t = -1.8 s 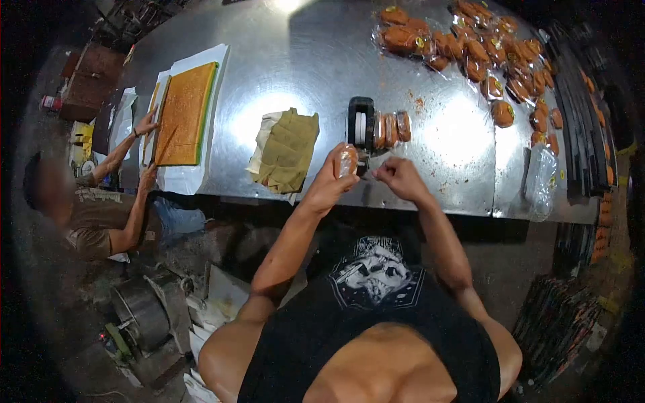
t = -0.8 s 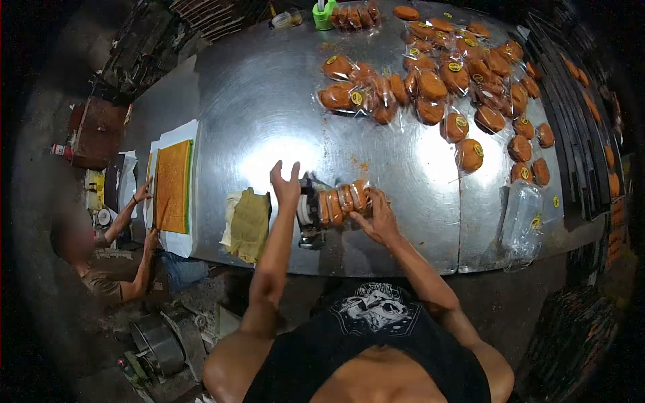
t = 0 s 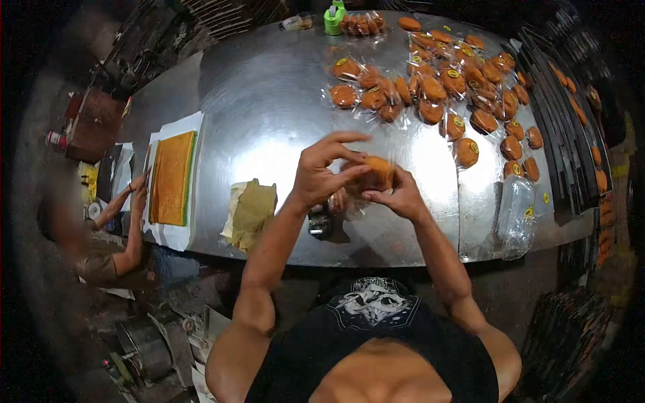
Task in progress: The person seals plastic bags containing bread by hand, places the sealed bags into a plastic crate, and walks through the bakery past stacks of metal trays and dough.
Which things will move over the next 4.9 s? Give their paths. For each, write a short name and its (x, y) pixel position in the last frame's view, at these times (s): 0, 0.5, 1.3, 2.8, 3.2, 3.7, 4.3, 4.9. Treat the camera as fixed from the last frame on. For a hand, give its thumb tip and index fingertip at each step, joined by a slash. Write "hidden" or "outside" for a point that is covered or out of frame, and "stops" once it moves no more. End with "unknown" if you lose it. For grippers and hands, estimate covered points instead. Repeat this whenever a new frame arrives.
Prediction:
bagged round bun: (373, 174) (338, 259) (340, 231) (285, 244) (315, 238) (388, 178) (384, 182) (380, 185)
bagged round bun: hidden hidden hidden hidden hidden hidden (394, 175) (310, 251)
left hand: (365, 177)/(362, 146) (338, 255)/(341, 223) (328, 205)/(337, 196) (269, 240)/(277, 230) (323, 254)/(317, 221) (362, 129)/(357, 132) (375, 159)/(368, 133) (299, 216)/(318, 218)
right hand: (366, 196)/(372, 165) (327, 238)/(331, 227) (344, 223)/(349, 205) (307, 236)/(314, 237) (311, 255)/(326, 254) (384, 192)/(397, 179) (386, 187)/(402, 159) (325, 231)/(334, 214)

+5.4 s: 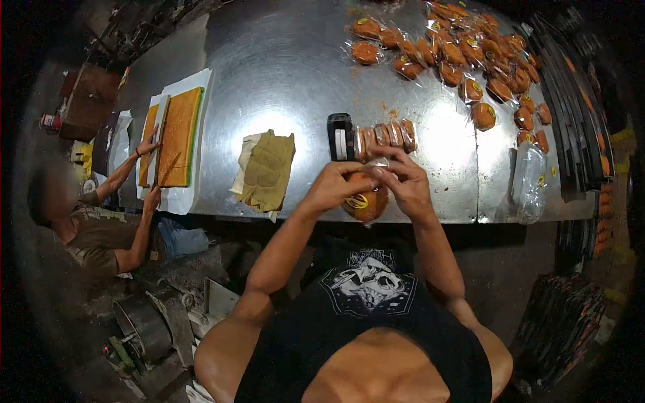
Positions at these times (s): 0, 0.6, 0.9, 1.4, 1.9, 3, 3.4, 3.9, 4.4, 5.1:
bagged round bun: (365, 197) (371, 187) (339, 190) (310, 187) (300, 193) (300, 197) (303, 196) (300, 196) (302, 194) (303, 187)
left hand: (375, 184)/(370, 176) (366, 164)/(364, 168) (336, 182)/(336, 170) (308, 183)/(308, 165) (298, 190)/(299, 175) (295, 195)/(298, 180) (298, 194)/(302, 179) (295, 193)/(299, 179) (296, 189)/(304, 181) (298, 184)/(303, 174)
right hand: (379, 170)/(374, 164) (375, 174)/(375, 184) (344, 186)/(349, 175) (348, 189)/(356, 192) (336, 160)/(338, 147) (337, 148)/(349, 135) (334, 135)/(345, 127) (346, 156)/(351, 157) (349, 196)/(353, 197) (343, 196)/(352, 190)

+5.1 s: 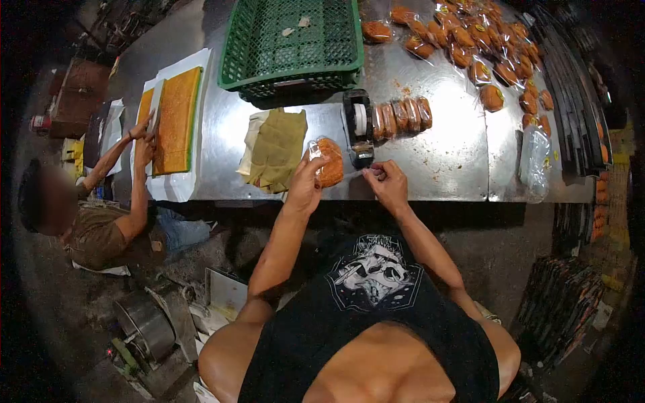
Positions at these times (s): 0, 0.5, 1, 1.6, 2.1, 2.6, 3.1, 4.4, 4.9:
bagged round bun: (326, 162) (323, 168) (342, 160) (370, 189) (408, 137) (434, 113) stops
bagged round bun: hidden hidden hidden hidden hidden hidden (425, 46) (427, 76) (427, 76)
left hand: (323, 157)/(326, 148) (320, 164)/(321, 153) (351, 171)/(343, 146) (365, 163)/(382, 168) (382, 120)/(391, 119) (440, 34)/(415, 27) (406, 14)/(410, 19) (424, 131)/(424, 120) (420, 121)/(426, 115)
right hand: (365, 171)/(374, 166) (367, 171)/(369, 175) (375, 170)/(383, 180) (380, 185)/(386, 156) (428, 133)/(434, 121) (440, 128)/(453, 108) (469, 127)/(467, 122) (444, 130)/(444, 131) (425, 144)/(430, 125)

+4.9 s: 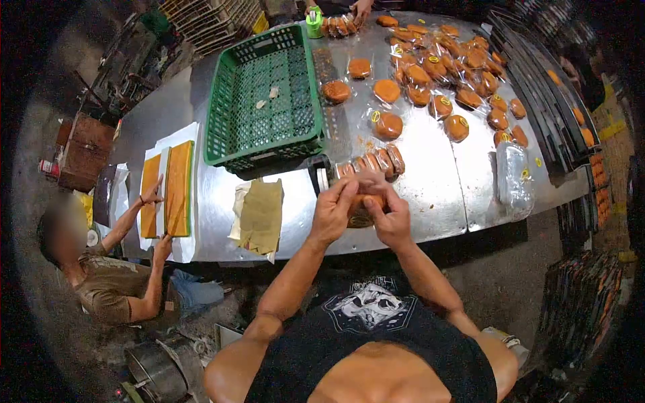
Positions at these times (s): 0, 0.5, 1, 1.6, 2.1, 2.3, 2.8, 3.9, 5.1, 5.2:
bagged round bun: (363, 207) (370, 208) (354, 229) (309, 228) (334, 218) (354, 220) (405, 158) stops
bagged round bun: (387, 125) (387, 125) (387, 125) (387, 125) (387, 125) (387, 125) (390, 125) (361, 214) (368, 219) (357, 223)
left hand: (353, 183)/(360, 175) (380, 185)/(378, 184) (343, 206)/(341, 212) (295, 225)/(297, 212) (341, 226)/(334, 202) (352, 210)/(359, 201) (400, 127)/(406, 119) (348, 185)/(355, 182) (361, 192)/(363, 196) (351, 202)/(350, 207)
right hand: (365, 200)/(370, 181) (391, 171)/(390, 167) (351, 216)/(354, 217) (320, 205)/(325, 208) (330, 228)/(342, 229) (359, 212)/(367, 202) (407, 162)/(416, 149) (368, 185)/(368, 185) (374, 192)/(374, 185) (364, 198)/(370, 194)

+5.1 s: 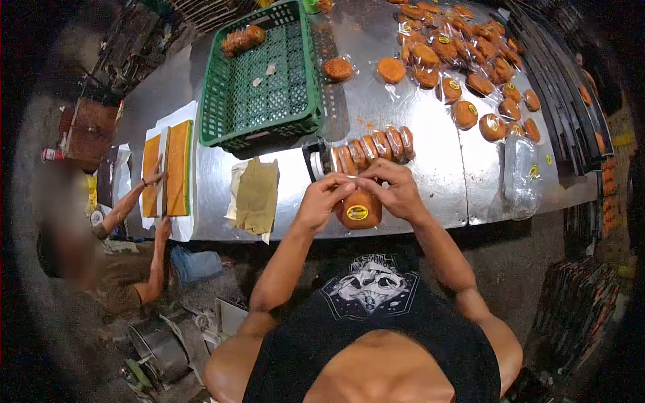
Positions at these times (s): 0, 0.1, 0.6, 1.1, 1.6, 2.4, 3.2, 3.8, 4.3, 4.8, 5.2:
bagged round bun: (359, 209) (348, 211) (310, 211) (303, 207) (359, 202) (421, 140) stops
bagged round bun: (391, 70) (391, 70) (391, 70) (391, 70) (391, 70) (399, 84) (333, 206) (324, 229) (326, 232) (306, 224) (296, 215)
left hand: (351, 183)/(352, 186) (341, 191)/(340, 195) (295, 211)/(301, 200) (304, 211)/(296, 190) (349, 177)/(362, 184) (400, 67)/(396, 72) (323, 183)/(319, 167) (316, 218)/(319, 218) (319, 214)/(318, 218) (297, 223)/(306, 212) (293, 220)/(294, 200)
right hand: (362, 184)/(363, 176) (354, 188)/(361, 184) (311, 200)/(322, 195) (339, 203)/(349, 204) (361, 207)/(363, 179) (426, 134)/(445, 116) (332, 196)/(331, 182) (325, 203)/(324, 196) (326, 228)/(331, 227) (321, 190)/(325, 195) (337, 206)/(345, 209)

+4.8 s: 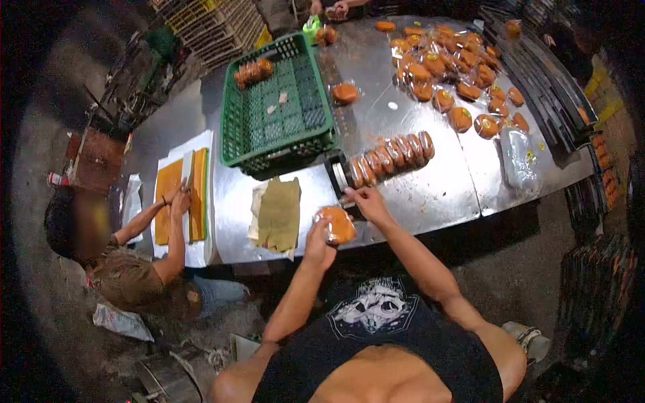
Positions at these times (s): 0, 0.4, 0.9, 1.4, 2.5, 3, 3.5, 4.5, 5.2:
bagged round bun: (395, 154) (395, 154) (395, 154) (400, 151) (245, 148) stops
bagged round bun: (406, 150) (406, 150) (406, 150) (410, 149) (251, 144) (260, 147) stops
bagged round bun: (416, 147) (416, 147) (416, 147) (421, 146) (258, 141) (271, 143) stops
bagged round bun: (426, 144) (426, 144) (426, 144) (430, 141) (264, 139) (281, 140) stops
bagged round bun: (336, 226) (326, 217) (407, 199) (439, 134) (268, 135) hidden hidden hidden hidden
heap of bagged buns: (445, 64) (445, 64) (445, 64) (445, 64) (445, 64) (445, 64) (448, 66) (416, 63) (432, 69)
left hand: (331, 218)/(338, 210) (327, 216)/(324, 200) (405, 183)/(409, 183) (404, 144)/(394, 146) (249, 135)/(232, 142) (340, 100)/(317, 94) (349, 103)/(327, 89) (339, 104)/(327, 95) (347, 90)/(332, 85)
right hand: (346, 194)/(350, 200) (361, 211)/(368, 214) (412, 185)/(412, 173) (429, 137)/(436, 123) (249, 137)/(267, 122) (402, 86)/(398, 78) (500, 56)/(506, 59) (446, 55)/(448, 52) (464, 153)/(456, 153)

